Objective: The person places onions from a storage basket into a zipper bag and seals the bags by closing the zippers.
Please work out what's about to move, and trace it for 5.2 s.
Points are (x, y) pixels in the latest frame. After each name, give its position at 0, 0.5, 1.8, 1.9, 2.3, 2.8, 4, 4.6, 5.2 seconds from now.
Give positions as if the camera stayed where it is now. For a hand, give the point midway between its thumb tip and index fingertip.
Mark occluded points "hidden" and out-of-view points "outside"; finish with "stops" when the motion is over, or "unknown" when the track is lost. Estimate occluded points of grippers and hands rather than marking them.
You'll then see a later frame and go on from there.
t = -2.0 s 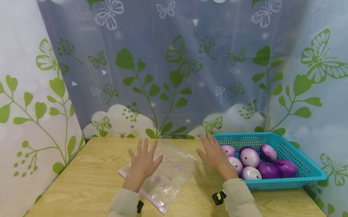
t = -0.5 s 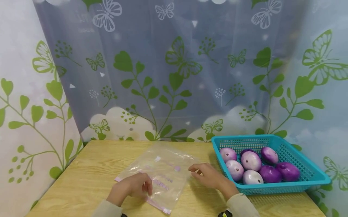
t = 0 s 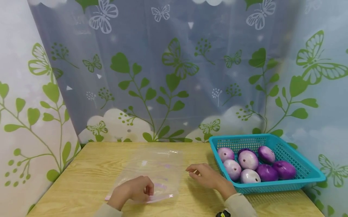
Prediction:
clear zipper bag with pink zip: (150, 175) (136, 180) (143, 182) (143, 182) (147, 180) (148, 178) (153, 173) (154, 172) (153, 169)
left hand: (150, 193) (162, 182) (163, 171) (164, 169) (171, 170) (173, 171) (165, 156) (162, 160) (157, 151)
right hand: (187, 168) (184, 171) (183, 174) (181, 175) (177, 170) (178, 175) (177, 173) (173, 169) (180, 174)

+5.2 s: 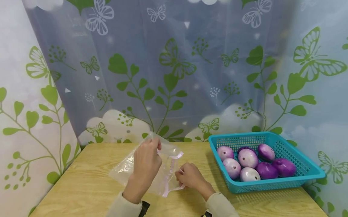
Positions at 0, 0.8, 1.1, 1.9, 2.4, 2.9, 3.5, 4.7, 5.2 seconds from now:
clear zipper bag with pink zip: (152, 169) (158, 179) (158, 180) (158, 183) (158, 182) (154, 182) (154, 183) (157, 182) (160, 182)
left hand: (155, 151) (161, 153) (163, 155) (162, 160) stops
right hand: (179, 174) (177, 164) (180, 161) (181, 163) (181, 163) (180, 165) (180, 165) (184, 164) (186, 164)

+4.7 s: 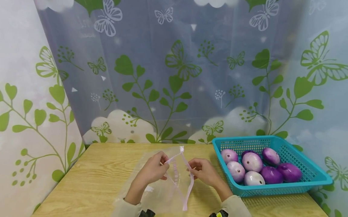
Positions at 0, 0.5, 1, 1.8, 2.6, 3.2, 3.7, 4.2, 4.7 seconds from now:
purple and white onion: (252, 162) (252, 162) (252, 162) (252, 162) (252, 162) (251, 162) (250, 160) (239, 149) (220, 146)
right hand: (188, 165) (189, 165) (192, 161) (218, 149) (244, 153) (243, 155) (243, 152) (233, 142) (215, 140)

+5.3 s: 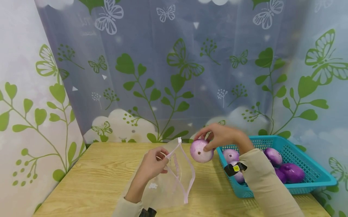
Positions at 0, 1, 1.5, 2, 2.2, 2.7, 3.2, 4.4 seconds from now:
purple and white onion: (202, 151) (185, 163) (166, 160) stops
right hand: (198, 144) (182, 152) (188, 149) (203, 145) (208, 145) (219, 146) (227, 152) (232, 163)

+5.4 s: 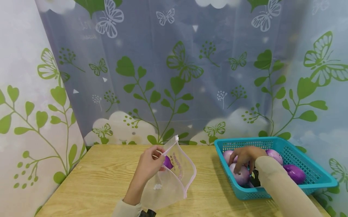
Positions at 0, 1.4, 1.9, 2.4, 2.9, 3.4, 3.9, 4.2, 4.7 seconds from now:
purple and white onion: (239, 174) (233, 155) (219, 154) (208, 153) (201, 155) (194, 157) (192, 158) (190, 160) (187, 162)
right hand: (230, 165) (225, 147) (212, 146) (202, 146) (194, 147) (189, 150) (186, 151) (185, 152) (182, 154)

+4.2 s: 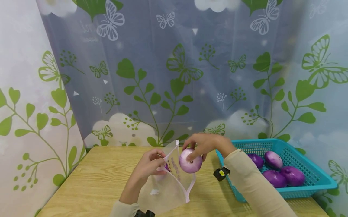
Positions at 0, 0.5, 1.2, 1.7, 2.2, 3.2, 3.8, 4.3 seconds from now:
purple and white onion: (190, 161) (187, 163) (187, 165) (168, 177) stops
right hand: (185, 154) (182, 156) (180, 159) (181, 158) (191, 153) (222, 147) (229, 152) (226, 154)

